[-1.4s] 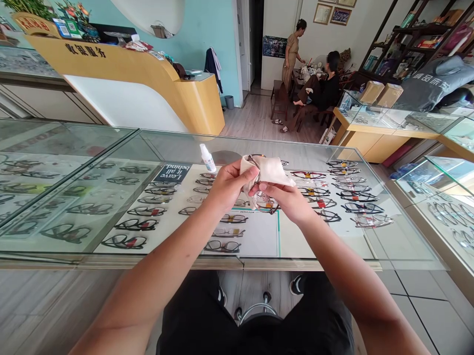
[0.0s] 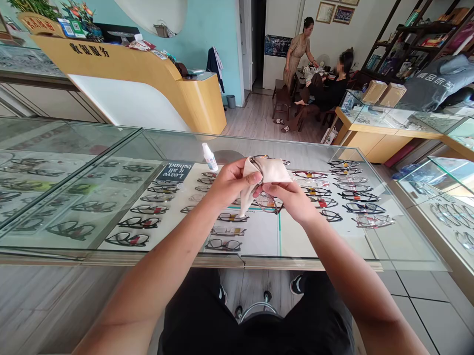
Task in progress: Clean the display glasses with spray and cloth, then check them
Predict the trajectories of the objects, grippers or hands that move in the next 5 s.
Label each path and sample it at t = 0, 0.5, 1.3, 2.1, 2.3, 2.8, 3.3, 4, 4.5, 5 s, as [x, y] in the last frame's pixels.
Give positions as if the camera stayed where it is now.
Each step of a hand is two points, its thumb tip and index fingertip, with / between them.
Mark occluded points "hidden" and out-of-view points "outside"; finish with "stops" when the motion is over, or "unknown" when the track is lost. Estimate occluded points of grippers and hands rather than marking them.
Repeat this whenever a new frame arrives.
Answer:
thin round-framed eyeglasses: [258, 178] [263, 177] [259, 177] [258, 178] [260, 174] [281, 164] [268, 168] [275, 168] stops
cream cleaning cloth: [263, 174] [267, 171] [264, 172] [263, 174] [263, 170] [263, 186] [260, 197] [265, 190] [265, 190] [271, 192]
left hand: [266, 181]/[264, 174] [261, 181]/[265, 170] [262, 174]/[260, 172] [252, 161]/[254, 177] [249, 158]/[249, 173] [261, 172]/[262, 184] [268, 178]/[263, 193] [278, 184]/[274, 186] [277, 188]/[278, 184] [271, 179]/[278, 179]
right hand: [263, 184]/[259, 194] [268, 181]/[264, 193] [263, 184]/[259, 195] [261, 185]/[257, 196] [266, 179]/[263, 192] [286, 169]/[276, 174] [271, 177]/[263, 177] [275, 174]/[265, 176] [278, 170]/[270, 174] [278, 170]/[271, 172]

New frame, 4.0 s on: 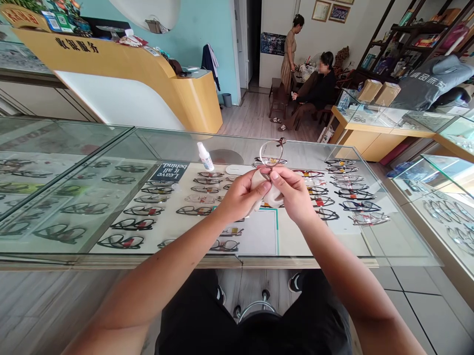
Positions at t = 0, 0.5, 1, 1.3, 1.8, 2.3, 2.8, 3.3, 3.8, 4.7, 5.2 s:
left hand: [274, 184]/[271, 185] [273, 188]/[275, 183] [268, 178]/[275, 178] [273, 183]/[273, 178] [273, 190]/[274, 182] [272, 186]/[275, 179] [267, 176]/[270, 182] [271, 183]/[267, 186] [276, 190]/[271, 188] [268, 178]/[266, 186] [269, 183]/[266, 188]
right hand: [271, 174]/[262, 176] [275, 169]/[267, 173] [274, 170]/[267, 171] [273, 170]/[265, 170] [273, 170]/[265, 171] [276, 168]/[268, 173] [272, 172]/[269, 176] [271, 173]/[267, 178] [275, 171]/[272, 177] [271, 174]/[267, 180] [269, 176]/[265, 180]

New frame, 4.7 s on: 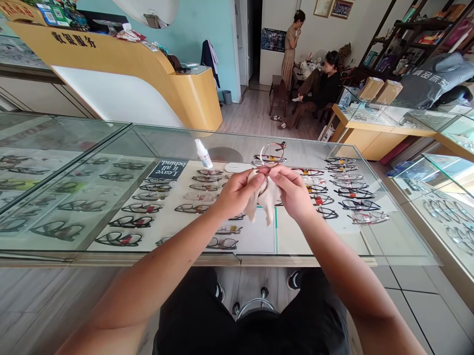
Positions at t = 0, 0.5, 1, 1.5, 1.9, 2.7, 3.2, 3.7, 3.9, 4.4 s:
thin round-framed eyeglasses: [269, 169] [268, 168] [270, 165] [281, 159] [288, 158] [302, 154] [277, 157] [263, 172] [266, 165] [259, 157]
cream cleaning cloth: [264, 196] [262, 194] [267, 190] [264, 185] [266, 169] [234, 168] [226, 178] stops
left hand: [266, 176]/[265, 185] [268, 182]/[265, 186] [273, 188]/[270, 185] [254, 165]/[256, 181] [258, 171]/[268, 182] [229, 148]/[233, 151] [247, 165]/[233, 134] [269, 186]/[256, 150] [263, 176]/[243, 145] [256, 168]/[233, 142]
right hand: [270, 172]/[266, 178] [268, 174]/[264, 178] [273, 170]/[267, 173] [286, 160]/[278, 163] [283, 165]/[278, 170] [301, 159]/[297, 165] [288, 163]/[281, 170] [276, 175]/[273, 185] [277, 173]/[277, 161] [270, 172]/[283, 152]

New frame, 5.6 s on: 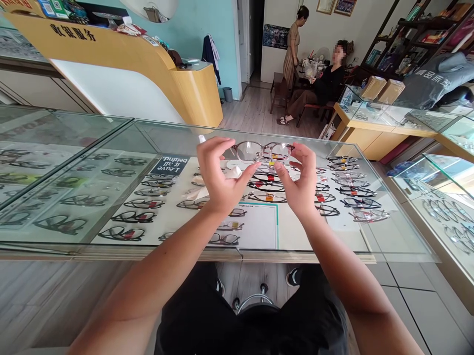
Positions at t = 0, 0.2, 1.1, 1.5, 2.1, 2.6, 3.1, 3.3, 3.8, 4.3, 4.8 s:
right hand: [277, 165]/[291, 146] [277, 165]/[291, 146] [279, 167]/[298, 149] [278, 165]/[289, 153] [274, 167]/[280, 155] [274, 167]/[288, 153] [277, 167]/[297, 151] [277, 167]/[299, 150] [277, 167]/[299, 151] [275, 166]/[290, 152] [276, 166]/[291, 154]

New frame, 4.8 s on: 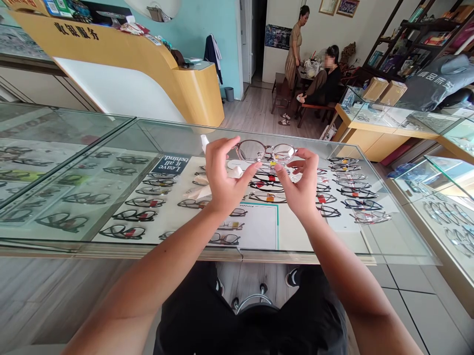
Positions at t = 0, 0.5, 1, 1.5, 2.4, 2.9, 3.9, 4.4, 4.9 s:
right hand: [277, 166]/[293, 154] [278, 166]/[297, 151] [280, 166]/[299, 150] [278, 166]/[295, 152] [278, 167]/[299, 152] [286, 163]/[296, 153] [299, 159]/[299, 157] stops

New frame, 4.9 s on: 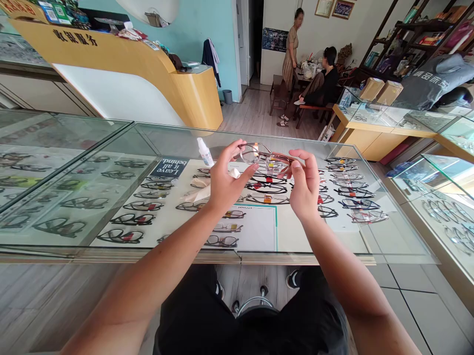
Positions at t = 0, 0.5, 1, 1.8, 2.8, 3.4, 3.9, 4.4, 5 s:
thin round-framed eyeglasses: [264, 160] [260, 158] [264, 165] [263, 165] [284, 154] [304, 155] hidden hidden hidden
left hand: [258, 167]/[243, 140] [262, 170]/[246, 141] [262, 173]/[257, 149] [262, 179]/[255, 149] [285, 160]/[280, 164] [299, 158]/[297, 156] [303, 163]/[301, 162] unknown
right hand: [295, 161]/[289, 157] [288, 163]/[282, 159] [273, 174]/[269, 175] [270, 175]/[268, 177] [284, 161]/[280, 159] [281, 164]/[273, 165] [268, 164]/[261, 166] [308, 152]/[303, 155] [315, 157]/[307, 159]

